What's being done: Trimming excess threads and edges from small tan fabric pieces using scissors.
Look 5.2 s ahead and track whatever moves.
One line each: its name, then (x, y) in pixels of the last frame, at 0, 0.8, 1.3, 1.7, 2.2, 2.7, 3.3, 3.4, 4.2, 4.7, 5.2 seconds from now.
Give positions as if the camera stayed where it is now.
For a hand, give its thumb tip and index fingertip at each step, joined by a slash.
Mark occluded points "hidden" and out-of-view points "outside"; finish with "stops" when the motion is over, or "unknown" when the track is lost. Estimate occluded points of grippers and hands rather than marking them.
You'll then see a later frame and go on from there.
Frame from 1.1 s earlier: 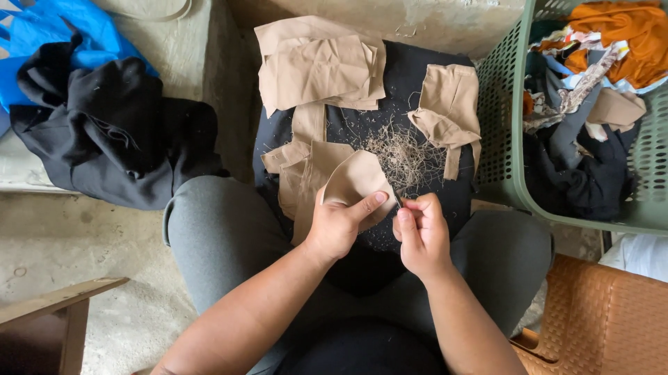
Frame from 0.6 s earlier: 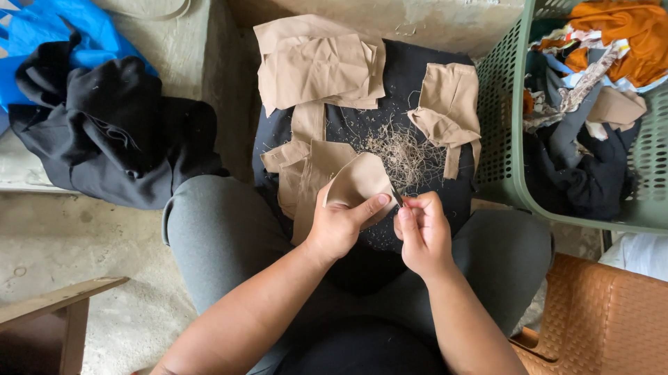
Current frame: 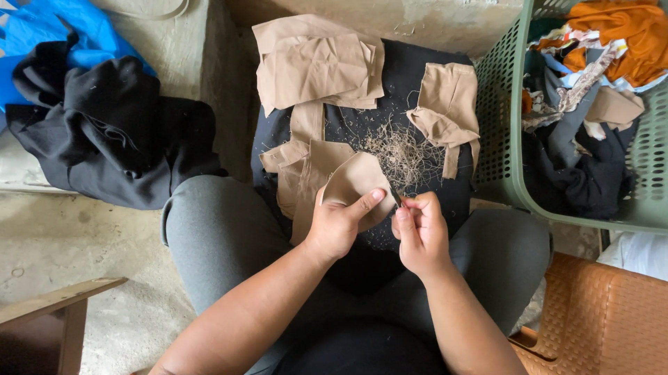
small metal thread snips: (398, 199) (400, 201) (401, 202) (400, 201) (402, 202) (401, 200) (403, 202) (403, 203) (414, 201) (429, 200) (439, 195)
left hand: (381, 187)/(369, 182) (379, 190)/(368, 187) (382, 191)/(369, 189) (385, 197)/(370, 196) (382, 191)/(370, 195) (383, 199)/(374, 200) (379, 193)/(373, 197) (377, 195)/(371, 198) (376, 187)/(372, 191) (367, 175)/(370, 162) (403, 215)/(397, 188)
right hand: (404, 209)/(402, 209) (404, 209)/(401, 206) (407, 208)/(403, 207) (405, 209)/(402, 207) (405, 210)/(403, 207) (405, 209)/(402, 206) (408, 208)/(404, 208) (407, 209)/(403, 208) (419, 206)/(417, 196) (408, 200)/(408, 207) (422, 192)/(419, 199)

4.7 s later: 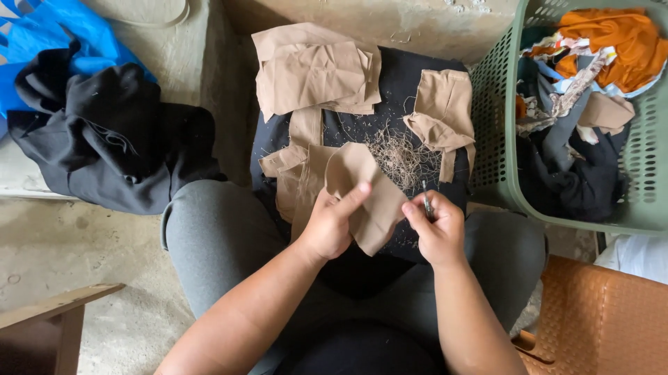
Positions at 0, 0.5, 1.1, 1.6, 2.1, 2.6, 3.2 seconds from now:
small tan fabric piece: (365, 196) (370, 191) (350, 180) (352, 182) stops
left hand: (366, 179)/(369, 166) (401, 218)/(396, 191) (386, 198)/(371, 191) (391, 201)/(375, 176) (385, 191)/(373, 173) (388, 193)/(375, 187) (382, 197)/(380, 180)
right hand: (406, 203)/(407, 210) (420, 195)/(417, 203) (397, 203)/(396, 205) (425, 202)/(405, 198) (408, 206)/(389, 212) (407, 209)/(390, 216) (402, 212)/(391, 216)

